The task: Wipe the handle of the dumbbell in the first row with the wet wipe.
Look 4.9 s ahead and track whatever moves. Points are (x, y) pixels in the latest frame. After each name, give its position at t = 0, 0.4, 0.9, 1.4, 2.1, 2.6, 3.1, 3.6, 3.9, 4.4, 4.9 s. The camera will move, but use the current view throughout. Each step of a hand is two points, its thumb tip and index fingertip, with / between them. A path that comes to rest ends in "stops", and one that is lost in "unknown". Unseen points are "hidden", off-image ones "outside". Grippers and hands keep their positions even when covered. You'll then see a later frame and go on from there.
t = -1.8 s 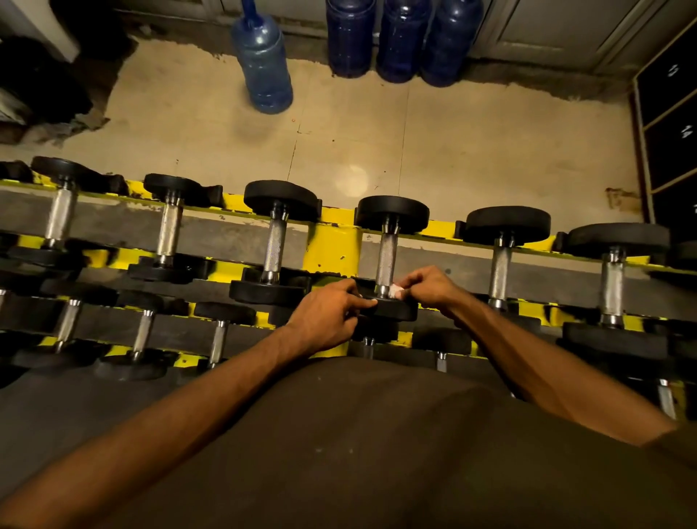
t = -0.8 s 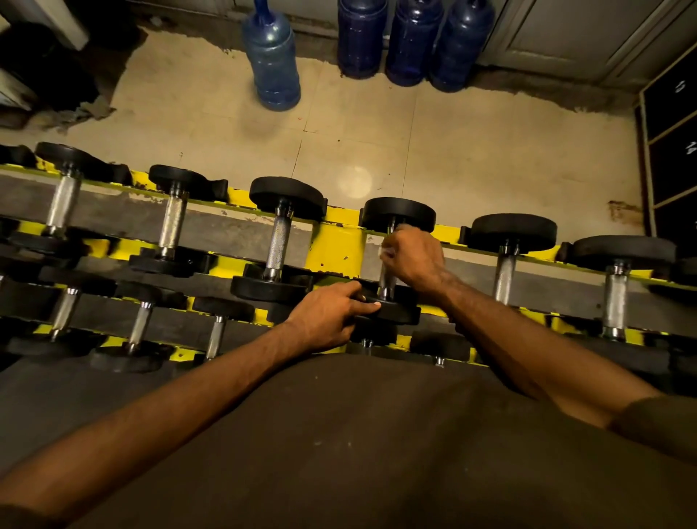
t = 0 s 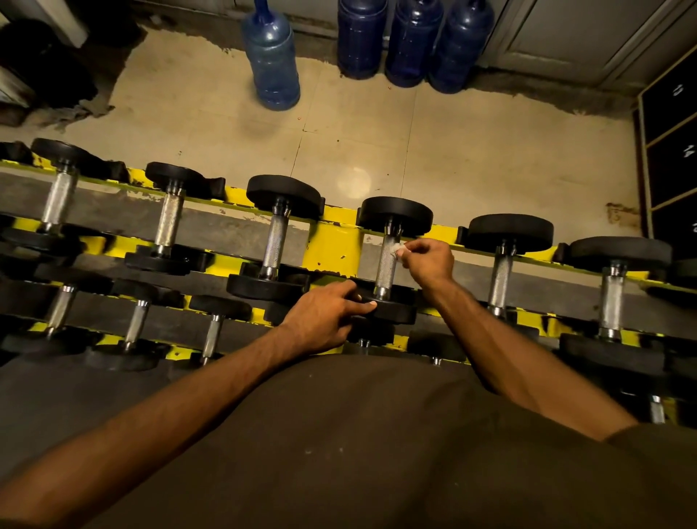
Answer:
small white wet wipe: (397, 250) (402, 257) (378, 286) (381, 283) (385, 279) (405, 257) (405, 249) (381, 243) (399, 229) hidden hidden
left hand: (358, 320)/(377, 296) (360, 317)/(378, 296) (359, 312)/(377, 294) stops
right hand: (398, 251)/(401, 248) (403, 264)/(402, 256) (379, 286)/(381, 283) (373, 265)/(373, 261) (387, 274)/(391, 275) (405, 255)/(408, 256) (406, 247)/(404, 241) (399, 240)/(391, 236) (399, 236)/(405, 228) (394, 266)/(388, 232) (387, 265)/(390, 250)

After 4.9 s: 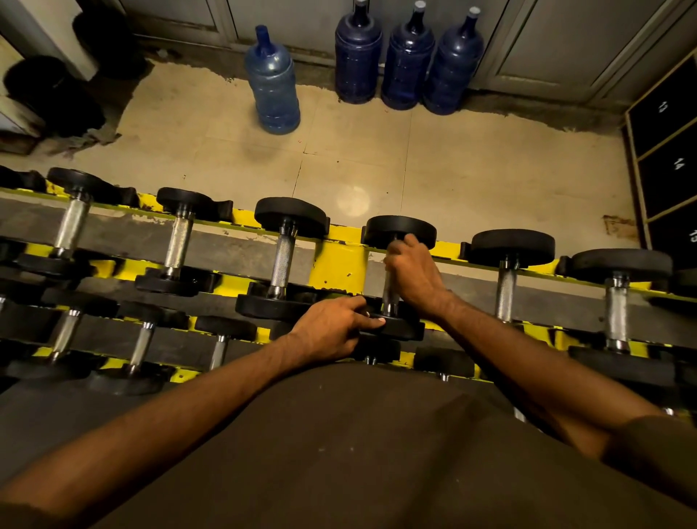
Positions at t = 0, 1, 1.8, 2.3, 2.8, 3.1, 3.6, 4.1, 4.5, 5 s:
small white wet wipe: hidden hidden (401, 287) (403, 288) (400, 299) (402, 257) (392, 264) hidden hidden hidden
left hand: (368, 329)/(390, 309) (363, 335)/(386, 310) (359, 337)/(383, 311) (360, 336)/(384, 310) (358, 337)/(382, 313) (363, 333)/(387, 311) (363, 331)/(386, 312) (360, 340)/(386, 314) (348, 354)/(381, 317) (342, 362)/(380, 318)
right hand: (392, 285)/(394, 269) (376, 291)/(381, 285) (401, 288)/(402, 286) (403, 292)/(401, 287) (401, 307)/(401, 300) (401, 253)/(402, 249) (393, 273)/(389, 268) (378, 293)/(377, 286) (365, 295)/(366, 285) (369, 290)/(368, 281)

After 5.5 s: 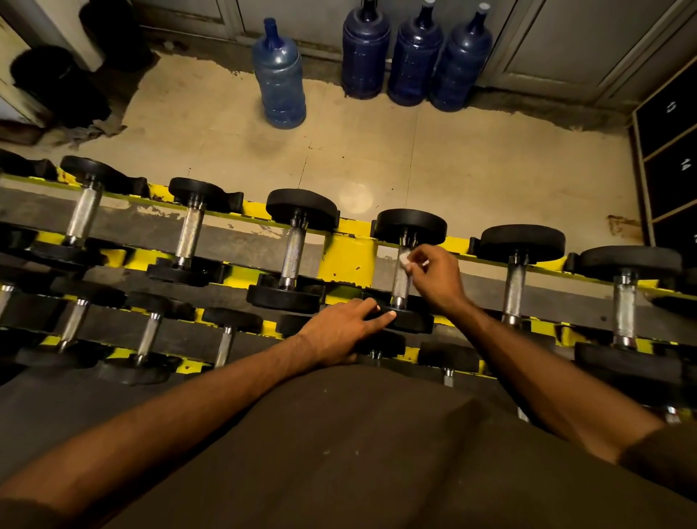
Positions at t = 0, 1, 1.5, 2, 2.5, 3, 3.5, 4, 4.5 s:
small white wet wipe: (405, 261) (387, 297) (399, 299) (411, 301) (411, 303) (423, 253) (418, 259) (411, 256) (403, 253)
left hand: (363, 342)/(395, 302) (362, 341)/(396, 304) (361, 343)/(394, 304) (368, 342)/(397, 305) (370, 338)/(396, 305) (379, 331)/(402, 305) stops
right hand: (407, 264)/(407, 261) (392, 296)/(388, 292) (383, 293)/(381, 293) (414, 301)/(405, 294) (416, 302)/(416, 304) (424, 253)/(423, 248) (418, 255)/(424, 244) (390, 271)/(395, 259) (410, 260)/(408, 252)

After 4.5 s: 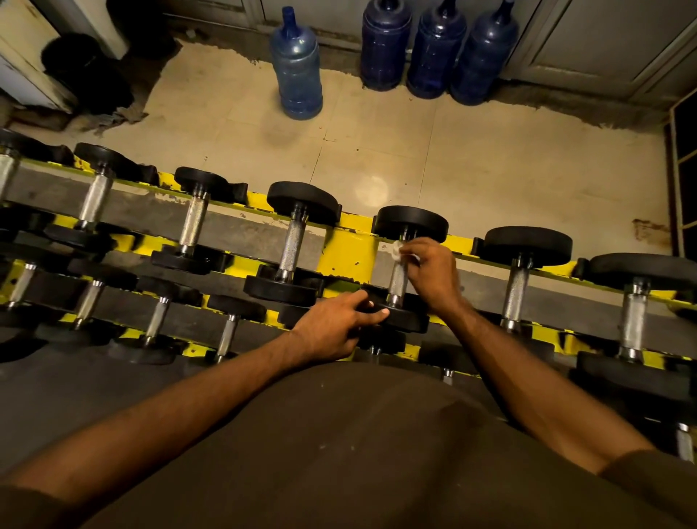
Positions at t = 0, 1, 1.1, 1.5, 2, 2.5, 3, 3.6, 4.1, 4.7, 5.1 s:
small white wet wipe: (397, 251) (465, 330) (474, 334) (547, 362) (522, 332) (522, 330) (523, 328) (524, 329) (516, 325) (518, 286) (511, 292)
left hand: (363, 330)/(389, 302) (466, 324)/(467, 312) (473, 325)/(473, 319) (527, 375)/(523, 358) (517, 377)/(524, 337) (502, 375)/(521, 335) (500, 370)/(518, 338) (499, 366)/(519, 338) (500, 365)/(519, 337) (500, 364)/(521, 336) (492, 367)/(517, 338)
right hand: (404, 258)/(403, 250) (464, 333)/(463, 320) (479, 348)/(474, 327) (555, 372)/(551, 357) (526, 333)/(523, 326) (491, 316)/(496, 314) (528, 326)/(527, 327) (527, 331)/(524, 326) (523, 329)/(520, 321) (518, 289)/(518, 283) (509, 293)/(507, 284)

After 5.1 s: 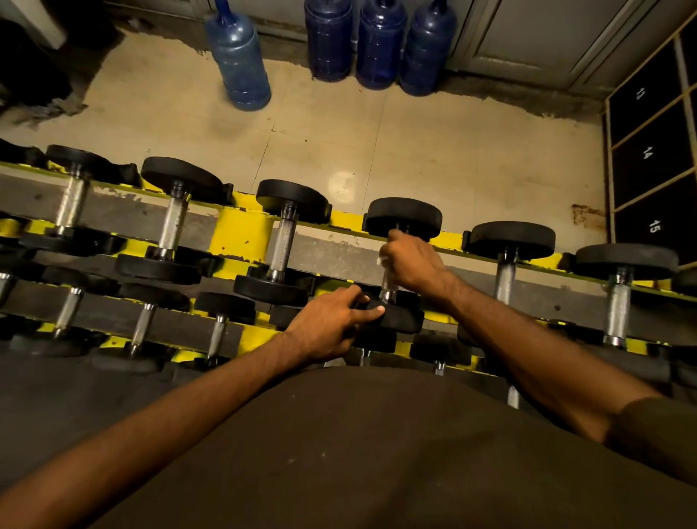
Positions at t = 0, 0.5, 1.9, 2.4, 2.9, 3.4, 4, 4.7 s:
small white wet wipe: (384, 262) hidden (401, 291) (380, 257) (377, 268) (375, 278) (399, 283) (401, 260)
right hand: (381, 263)/(382, 255) (370, 283)/(372, 275) (406, 294)/(399, 294) (382, 262)/(384, 257) (371, 278)/(372, 270) (379, 284)/(379, 277) (402, 274)/(389, 265) (400, 266)/(399, 256)

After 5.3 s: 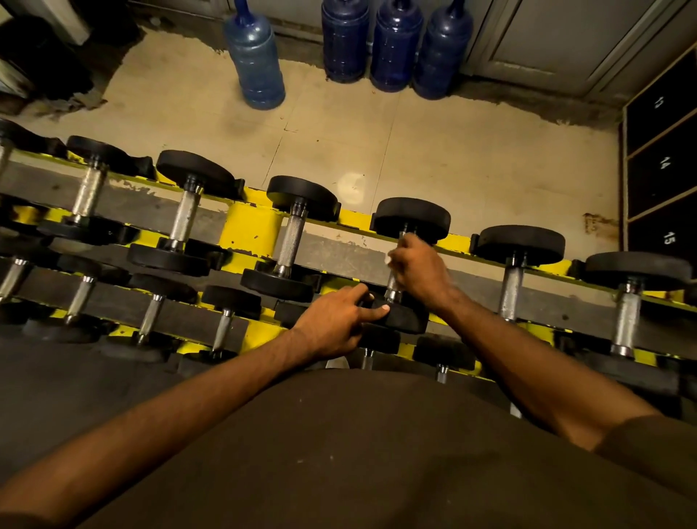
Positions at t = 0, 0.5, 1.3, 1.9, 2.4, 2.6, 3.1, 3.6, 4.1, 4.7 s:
small white wet wipe: (389, 260) (388, 271) (412, 289) (416, 246) (411, 246) (409, 245) (404, 245) (406, 245) (409, 244) hidden
right hand: (389, 266)/(390, 256) (385, 280)/(387, 268) (414, 278)/(404, 280) (414, 246)/(423, 239) (379, 275)/(385, 266) (392, 259)/(392, 249) (405, 252)/(405, 244) (414, 261)/(410, 253) (411, 251)/(413, 240) (387, 274)/(387, 257)

